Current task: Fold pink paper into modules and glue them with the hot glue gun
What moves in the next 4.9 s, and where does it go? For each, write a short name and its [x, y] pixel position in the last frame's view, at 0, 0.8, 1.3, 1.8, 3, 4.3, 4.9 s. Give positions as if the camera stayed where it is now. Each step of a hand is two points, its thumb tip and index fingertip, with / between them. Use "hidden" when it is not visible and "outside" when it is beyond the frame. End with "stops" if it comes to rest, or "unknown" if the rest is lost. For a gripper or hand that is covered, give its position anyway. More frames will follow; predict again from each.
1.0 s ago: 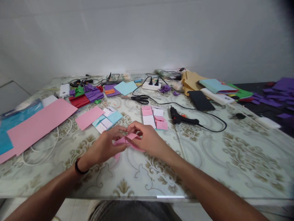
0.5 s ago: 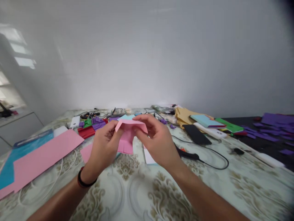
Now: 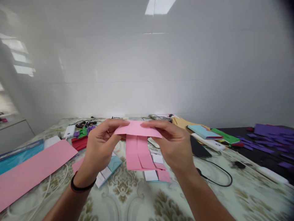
folded pink paper module: [138, 141] [134, 146] [134, 149] [136, 152] [132, 148] [139, 152] [144, 155]
left hand: [123, 130]/[129, 125] [132, 131]/[130, 132] [129, 132]/[127, 136] [137, 140]/[134, 139] [129, 132]/[133, 135] [135, 138]/[136, 139] [134, 138]/[133, 140]
right hand: [145, 131]/[143, 126] [140, 133]/[138, 125] [140, 132]/[140, 136] [139, 135]/[139, 140] [142, 134]/[144, 137] [140, 137]/[143, 137] [140, 139]/[140, 141]

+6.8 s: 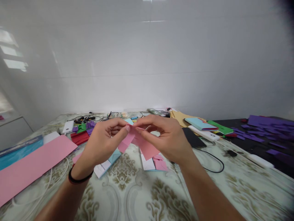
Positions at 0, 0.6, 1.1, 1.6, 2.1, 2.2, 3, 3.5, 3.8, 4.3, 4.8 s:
folded pink paper module: [138, 140] [138, 142] [139, 143] [141, 146] [139, 144] [138, 143] [136, 125] [129, 117] [131, 121] [125, 124] [121, 124]
left hand: [130, 127]/[136, 129] [130, 126]/[136, 137] [130, 127]/[133, 135] [136, 134]/[136, 143] [133, 132]/[134, 137] [134, 132]/[135, 137] [128, 123]/[125, 123] [131, 123]/[121, 117] [137, 128]/[134, 122] [130, 125]/[127, 129] [127, 124]/[121, 135]
right hand: [137, 128]/[132, 129] [132, 134]/[135, 129] [136, 132]/[137, 136] [137, 133]/[139, 137] [137, 135]/[138, 139] [137, 134]/[138, 138] [151, 114]/[151, 112] [134, 125]/[136, 131] [133, 126]/[134, 120] [132, 124]/[136, 124] [141, 123]/[132, 119]

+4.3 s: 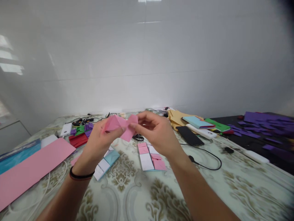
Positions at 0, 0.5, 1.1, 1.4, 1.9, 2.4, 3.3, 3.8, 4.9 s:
folded pink paper module: [120, 125] [116, 126] [118, 128] [119, 129] [118, 127] [127, 133] [126, 123] [128, 124] [124, 125]
left hand: [126, 127]/[123, 131] [122, 126]/[117, 137] [127, 127]/[126, 134] [125, 127]/[124, 136] [126, 128]/[117, 140] [128, 134]/[126, 144] [127, 129]/[127, 115] [125, 128]/[128, 120] [121, 127]/[124, 120]
right hand: [127, 125]/[131, 125] [137, 125]/[127, 121] [132, 125]/[128, 120] [131, 125]/[135, 131] [126, 128]/[130, 133] [133, 127]/[126, 125] [131, 128]/[128, 119] [132, 132]/[131, 126] [136, 125]/[135, 114]

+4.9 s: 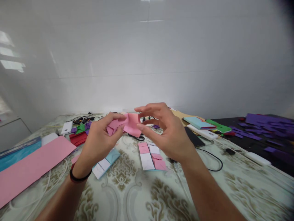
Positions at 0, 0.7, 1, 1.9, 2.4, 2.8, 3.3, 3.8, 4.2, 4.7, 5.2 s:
folded pink paper module: [126, 125] [129, 133] [130, 135] [131, 131] [132, 128] [130, 126] [130, 129] [129, 129] [129, 133] [132, 126] [132, 133]
left hand: [123, 126]/[126, 119] [126, 134]/[130, 122] [126, 133]/[127, 130] [126, 133]/[130, 138] [128, 127]/[130, 119] [117, 123]/[122, 115] [117, 127]/[124, 123] [126, 125]/[125, 116] [122, 122]/[124, 125] [125, 124]/[123, 121] [133, 129]/[127, 141]
right hand: [138, 124]/[138, 113] [142, 131]/[130, 130] [139, 128]/[132, 129] [134, 129]/[130, 124] [138, 126]/[136, 119] [137, 123]/[136, 118] [149, 128]/[137, 121] [134, 123]/[135, 117] [134, 123]/[134, 126] [132, 126]/[133, 128] [131, 125]/[132, 128]

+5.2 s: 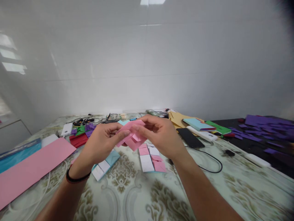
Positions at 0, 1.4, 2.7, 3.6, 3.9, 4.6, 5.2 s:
folded pink paper module: [132, 134] [130, 133] [134, 131] [124, 138] [125, 138] [123, 139] [123, 137]
left hand: [132, 131]/[127, 142] [126, 127]/[124, 128] [130, 134]/[127, 124] [123, 131]/[130, 132] [127, 130]/[130, 135] [128, 130]/[127, 135] [128, 133]/[124, 133]
right hand: [131, 127]/[132, 130] [132, 126]/[133, 130] [136, 120]/[138, 122] [134, 131]/[130, 132] [129, 132]/[132, 131] [132, 129]/[127, 129] [126, 143]/[130, 148]

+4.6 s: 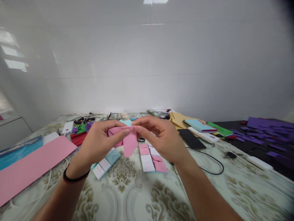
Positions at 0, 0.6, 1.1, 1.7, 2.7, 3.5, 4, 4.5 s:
folded pink paper module: [126, 138] [126, 135] [129, 136] [126, 135] [122, 196] [125, 188] [130, 200] [133, 205]
black hot glue gun: hidden hidden hidden hidden [182, 156] [150, 169] [145, 176] [144, 175]
left hand: [131, 129]/[130, 134] [132, 131]/[127, 132] [133, 138]/[133, 138] [133, 133]/[129, 140] [123, 195]/[129, 179] [123, 181]/[122, 173] [130, 197]/[132, 194] [133, 198]/[132, 204]
right hand: [135, 128]/[130, 128] [130, 141]/[133, 146] [131, 135]/[136, 129] [130, 129]/[134, 136] [186, 162]/[183, 157] [136, 182]/[139, 181] [131, 188]/[138, 186] [131, 191]/[135, 194]

